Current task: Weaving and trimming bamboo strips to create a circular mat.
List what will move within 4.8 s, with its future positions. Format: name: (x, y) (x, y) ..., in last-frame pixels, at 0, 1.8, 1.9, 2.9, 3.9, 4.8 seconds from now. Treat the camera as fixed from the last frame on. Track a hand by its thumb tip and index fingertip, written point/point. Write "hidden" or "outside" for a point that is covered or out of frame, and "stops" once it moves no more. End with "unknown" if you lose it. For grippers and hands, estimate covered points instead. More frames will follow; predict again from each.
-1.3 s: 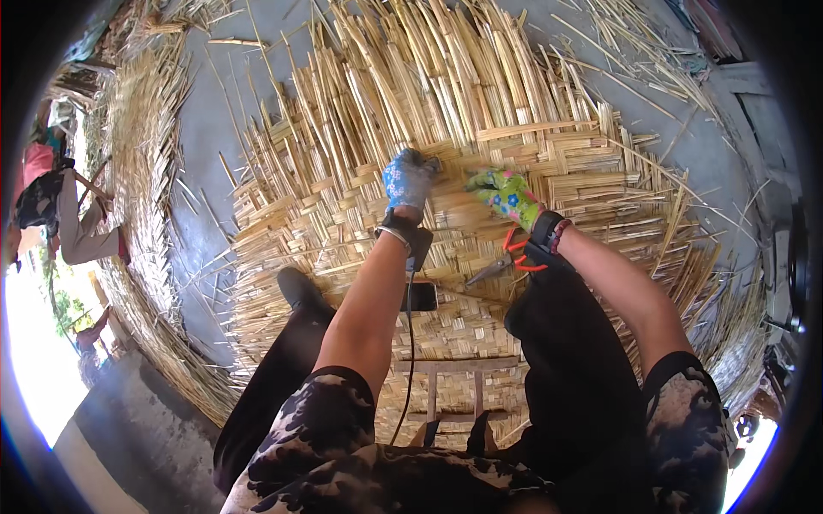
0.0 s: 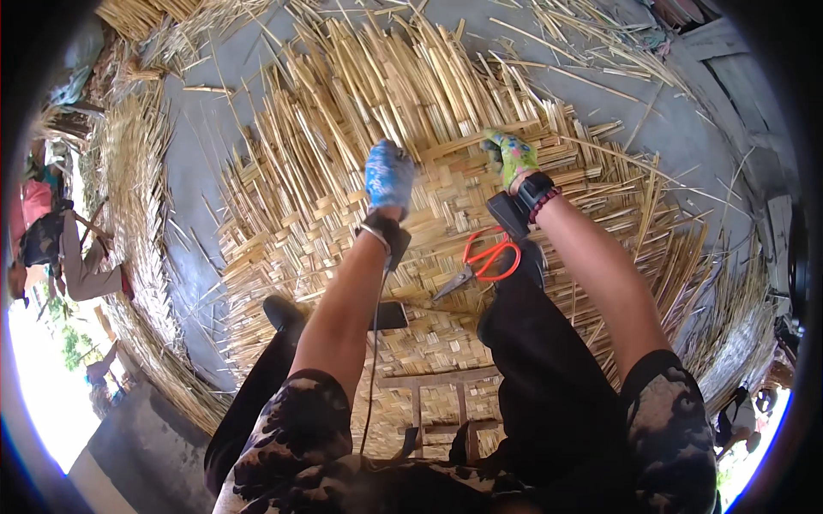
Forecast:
flat tapered bamboo strip: (527, 134) (574, 135) (564, 136) (674, 161) (674, 161) hidden
left hand: (412, 156)/(403, 150) (438, 143)/(435, 135) (426, 145)/(425, 132) (497, 121)/(482, 125) (451, 133)/(441, 109) outside
right hand: (485, 128)/(483, 134) (519, 130)/(509, 124) (515, 129)/(504, 122) (520, 112)/(515, 101) (575, 137)/(576, 117) outside

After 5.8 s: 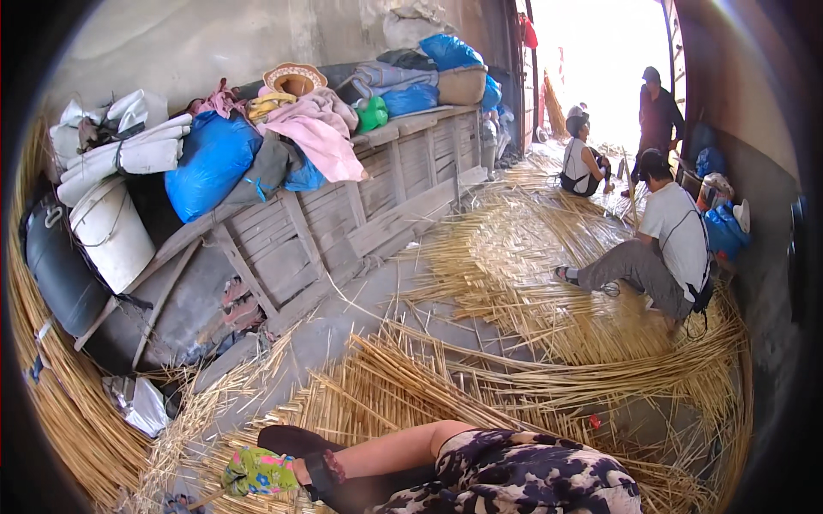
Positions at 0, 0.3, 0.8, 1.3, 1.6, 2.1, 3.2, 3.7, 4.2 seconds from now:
long bamboo strip: hidden hidden hidden hidden hidden (264, 511) outside outside outside
left hand: outside/(171, 499) outside (266, 506)/(253, 499) (281, 502)/(272, 497) (285, 505)/(279, 501) outside outside outside outside
right hand: (281, 494)/(267, 495) (283, 495)/(269, 495) (284, 498)/(269, 499) (290, 498)/(272, 499) (296, 499)/(277, 500) (310, 472)/(298, 479) outside outside outside

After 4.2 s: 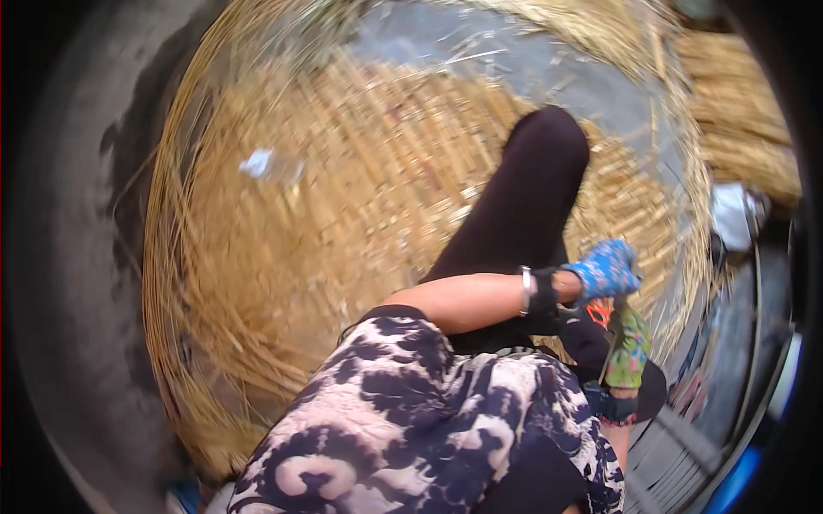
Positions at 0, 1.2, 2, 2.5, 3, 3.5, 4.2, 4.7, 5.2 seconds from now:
long bamboo strip: (619, 303) (643, 324) (661, 266) (720, 234) (620, 187) (626, 183) stops
left hand: (629, 282)/(624, 276) (649, 294)/(642, 289) (635, 290)/(633, 289) (708, 211)/(710, 203) (605, 200)/(597, 194) (623, 216)/(618, 217) (616, 208)/(614, 211) (617, 209)/(614, 211) (621, 211)/(622, 217)
right hand: (621, 317)/(618, 304) (647, 317)/(638, 306) (636, 319)/(630, 303) (688, 321)/(679, 320) (636, 271)/(629, 273) (639, 263)/(641, 257) (604, 250)/(603, 253) (626, 237)/(625, 230) (606, 233)/(603, 236)

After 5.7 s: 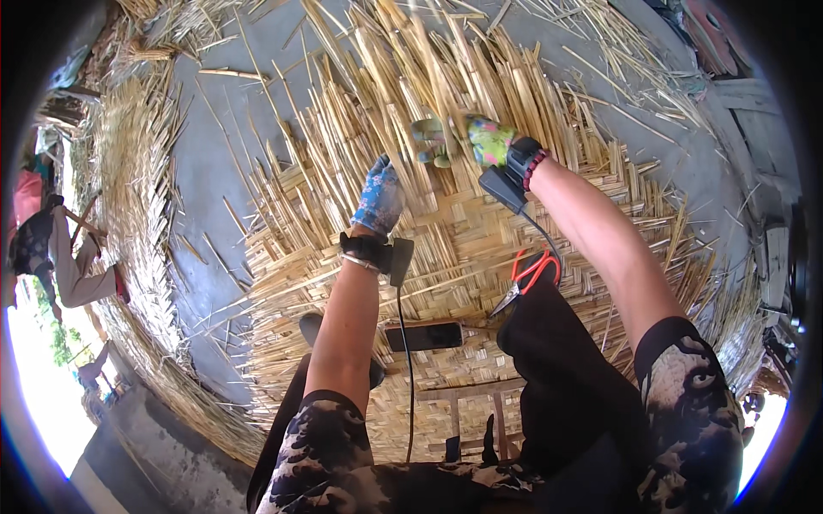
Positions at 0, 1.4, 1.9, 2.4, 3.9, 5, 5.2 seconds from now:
left hand: (405, 170)/(413, 157) (426, 192)/(428, 174) (415, 185)/(413, 177) (406, 188)/(400, 185) (517, 160)/(505, 162) (496, 152)/(489, 149) (507, 164)/(507, 160)
right hand: (459, 124)/(452, 126) (515, 146)/(515, 143) (502, 138)/(503, 142) (501, 144)/(507, 151) (569, 124)/(552, 112) (509, 147)/(508, 144) (553, 157)/(541, 153)

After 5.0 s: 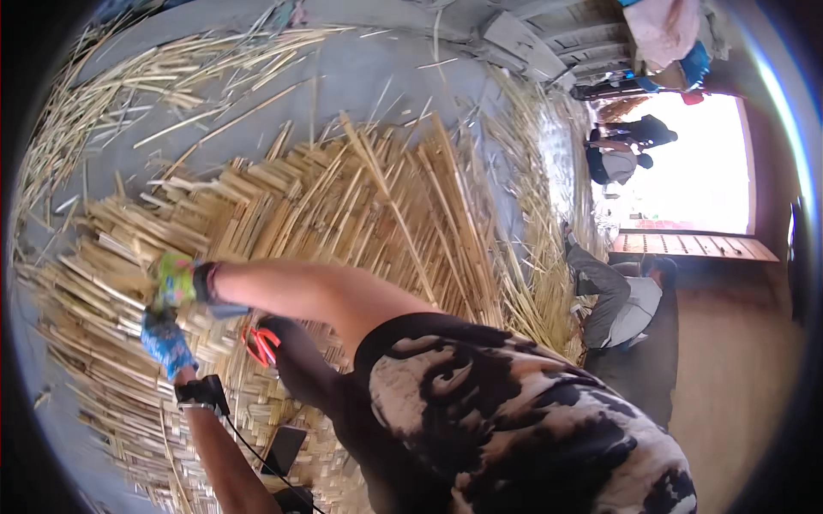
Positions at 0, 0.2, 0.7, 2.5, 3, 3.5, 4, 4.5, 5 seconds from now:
long bamboo strip: (193, 494) (193, 494) (193, 494) (146, 462) (173, 476) (163, 472) (162, 466) (100, 421) (100, 415)
left hand: (165, 303)/(164, 301) (181, 297)/(181, 292) (206, 247)/(203, 249) (157, 425)/(153, 421) (170, 388)/(172, 393) (166, 391)/(166, 392) (159, 425)/(156, 423) (133, 396)/(128, 388) (155, 390)/(149, 383)
right hand: (171, 284)/(173, 278) (196, 256)/(192, 257) (223, 209)/(211, 200) (158, 376)/(164, 377) (159, 380)/(163, 381) (165, 376)/(167, 373) (167, 383)/(166, 380) (160, 357)/(157, 353) (161, 371)/(153, 363)

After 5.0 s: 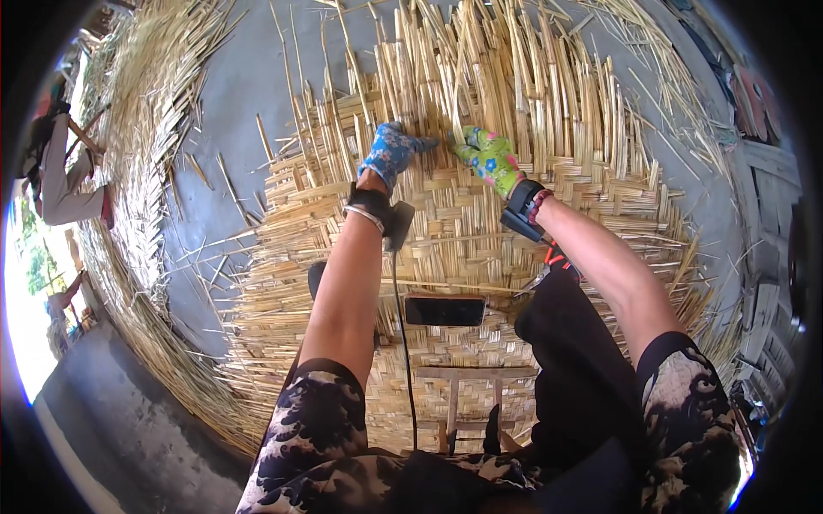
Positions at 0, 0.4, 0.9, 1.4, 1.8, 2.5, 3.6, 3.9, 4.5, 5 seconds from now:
long bamboo strip: (354, 77) (352, 76) (337, 74) (324, 113) (289, 127) (328, 93) (298, 105) (288, 122) (278, 133) (327, 94)
left hand: (431, 146)/(422, 135) (428, 139)/(421, 130) (411, 145)/(410, 138) (390, 150)/(388, 139) (365, 169)/(360, 169) (371, 153)/(350, 138) (343, 144)/(345, 136) (362, 147)/(359, 138) (346, 171)/(346, 171) (349, 176)/(350, 174)
right hand: (455, 148)/(452, 135) (449, 148)/(451, 135) (442, 140)/(446, 143) (454, 139)/(441, 140) (431, 161)/(419, 140) (394, 156)/(394, 147) (409, 134)/(394, 134) (436, 128)/(425, 127) (414, 181)/(399, 161) (413, 172)/(405, 162)

